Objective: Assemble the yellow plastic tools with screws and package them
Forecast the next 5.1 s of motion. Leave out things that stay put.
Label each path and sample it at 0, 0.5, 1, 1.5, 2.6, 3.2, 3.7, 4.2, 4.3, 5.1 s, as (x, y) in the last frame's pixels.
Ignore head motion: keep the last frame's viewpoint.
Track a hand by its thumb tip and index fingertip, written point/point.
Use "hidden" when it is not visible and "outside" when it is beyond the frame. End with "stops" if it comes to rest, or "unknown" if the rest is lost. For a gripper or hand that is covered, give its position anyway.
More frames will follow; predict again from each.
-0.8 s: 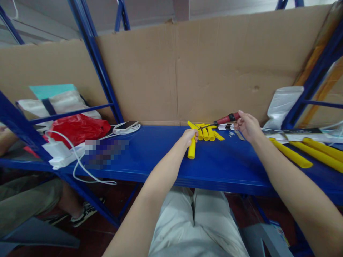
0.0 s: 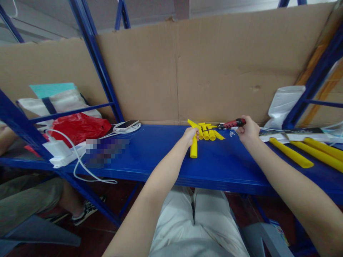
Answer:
red and black screwdriver: (229, 124) (216, 134) (207, 140) (206, 140) (211, 140) stops
yellow T-shaped plastic scraper: (194, 142) (193, 141) (193, 141) (193, 141) (194, 141) (194, 141) (194, 141) (196, 143) (196, 143) (205, 131)
left hand: (199, 131)/(198, 129) (194, 128)/(193, 127) (195, 128)/(193, 127) (194, 129)/(193, 127) (196, 129)/(195, 128) (196, 129)/(195, 128) (197, 129)/(197, 127) (204, 134)/(204, 123) (204, 136)/(209, 127) (207, 137)/(215, 133)
right hand: (241, 114)/(248, 121) (225, 124)/(228, 127) (216, 134)/(218, 141) (217, 133)/(219, 135) (236, 137)/(230, 134) (237, 139)/(229, 136) (235, 138)/(231, 137) (234, 136)/(234, 138) (232, 135)/(232, 137) (214, 130)/(216, 132)

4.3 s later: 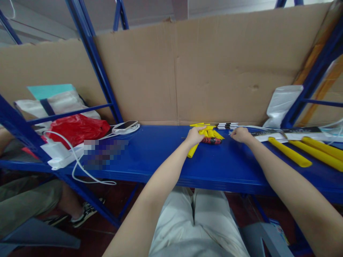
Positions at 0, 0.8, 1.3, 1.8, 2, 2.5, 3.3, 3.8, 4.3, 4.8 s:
yellow T-shaped plastic scraper: (195, 143) (204, 131) (205, 130) (207, 132) (206, 132) (205, 134) (205, 134) (205, 133) (205, 134) (205, 137)
left hand: (203, 136)/(208, 127) (206, 137)/(214, 133) (205, 134)/(214, 130) (205, 137)/(216, 127) (203, 140)/(215, 129) (204, 141)/(214, 129) (204, 138)/(213, 124) stops
right hand: (231, 135)/(231, 137) (213, 130)/(214, 132) (211, 129)/(215, 127) (216, 127)/(217, 129) (217, 128)/(218, 133) (218, 127)/(218, 133) (232, 137)/(228, 135) (232, 136)/(229, 138) (233, 137)/(228, 137) (225, 130)/(222, 130)

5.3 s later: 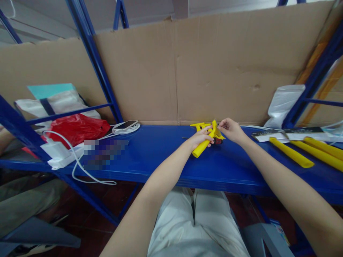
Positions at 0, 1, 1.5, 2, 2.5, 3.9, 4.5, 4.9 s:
red and black screwdriver: (217, 141) (217, 141) (217, 141) (217, 141) (209, 140) (231, 123) (235, 117) (236, 117)
yellow T-shaped plastic scraper: (205, 142) (205, 142) (204, 142) (199, 137) (199, 137) (199, 138) (200, 140) (201, 140)
left hand: (213, 140)/(213, 124) (213, 139)/(215, 123) (212, 139)/(214, 123) (205, 133)/(200, 120) (203, 132)/(198, 120) (204, 133)/(200, 121) (208, 136)/(205, 125) (208, 137)/(205, 125)
right hand: (218, 127)/(221, 126) (216, 124)/(218, 124) (215, 123)/(215, 125) (212, 134)/(214, 136) (211, 142)/(215, 140) (243, 107)/(250, 114) (255, 109)/(258, 113) (255, 110)/(258, 113)

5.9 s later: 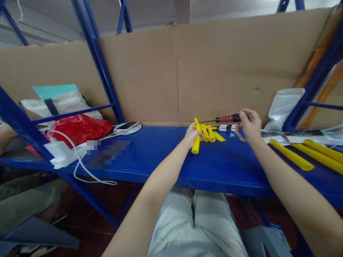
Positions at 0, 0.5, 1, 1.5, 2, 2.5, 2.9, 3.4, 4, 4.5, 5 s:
right hand: (239, 110)/(241, 112) (245, 108)/(240, 115) (245, 107)/(240, 115) (243, 107)/(243, 116) (242, 110)/(239, 115) (242, 109)/(242, 116) (242, 109)/(240, 116) (241, 110)/(239, 118) (240, 110)/(240, 117) (243, 108)/(238, 114) (243, 108)/(242, 117)

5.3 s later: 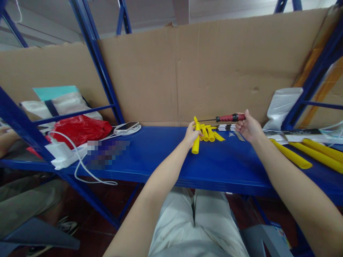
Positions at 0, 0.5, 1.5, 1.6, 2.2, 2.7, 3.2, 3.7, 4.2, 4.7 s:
red and black screwdriver: (225, 119) (225, 117) (227, 118) (227, 118) (229, 121) (219, 130) (210, 142) stops
left hand: (201, 134)/(197, 120) (202, 134)/(197, 120) (202, 134)/(198, 120) (203, 134)/(198, 120) (202, 133)/(197, 120) (200, 134)/(194, 119) (201, 134)/(197, 120) (204, 138)/(207, 128) (203, 139)/(208, 133) (203, 137)/(206, 131)
right hand: (245, 106)/(239, 115) (244, 107)/(243, 115) (239, 109)/(243, 118) (240, 109)/(243, 117) (242, 110)/(249, 119) (226, 119)/(232, 125) (216, 145)/(221, 141) (217, 146)/(223, 144) (217, 146)/(223, 145) (223, 142)/(227, 141)

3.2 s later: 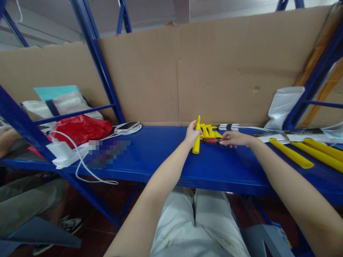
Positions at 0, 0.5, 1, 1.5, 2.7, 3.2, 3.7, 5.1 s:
black and white packaging card: hidden hidden hidden hidden (226, 126) (227, 118) hidden (210, 131)
left hand: (201, 134)/(198, 120) (205, 137)/(208, 128) (204, 139)/(208, 132) (203, 137)/(207, 131) (204, 136)/(207, 131) (204, 137)/(207, 131) (204, 137)/(208, 135) (200, 133)/(201, 130)
right hand: (217, 144)/(222, 141) (218, 145)/(224, 144) (217, 146)/(224, 144) (224, 141)/(228, 140) (230, 126)/(235, 127) (235, 119)/(238, 120) unknown

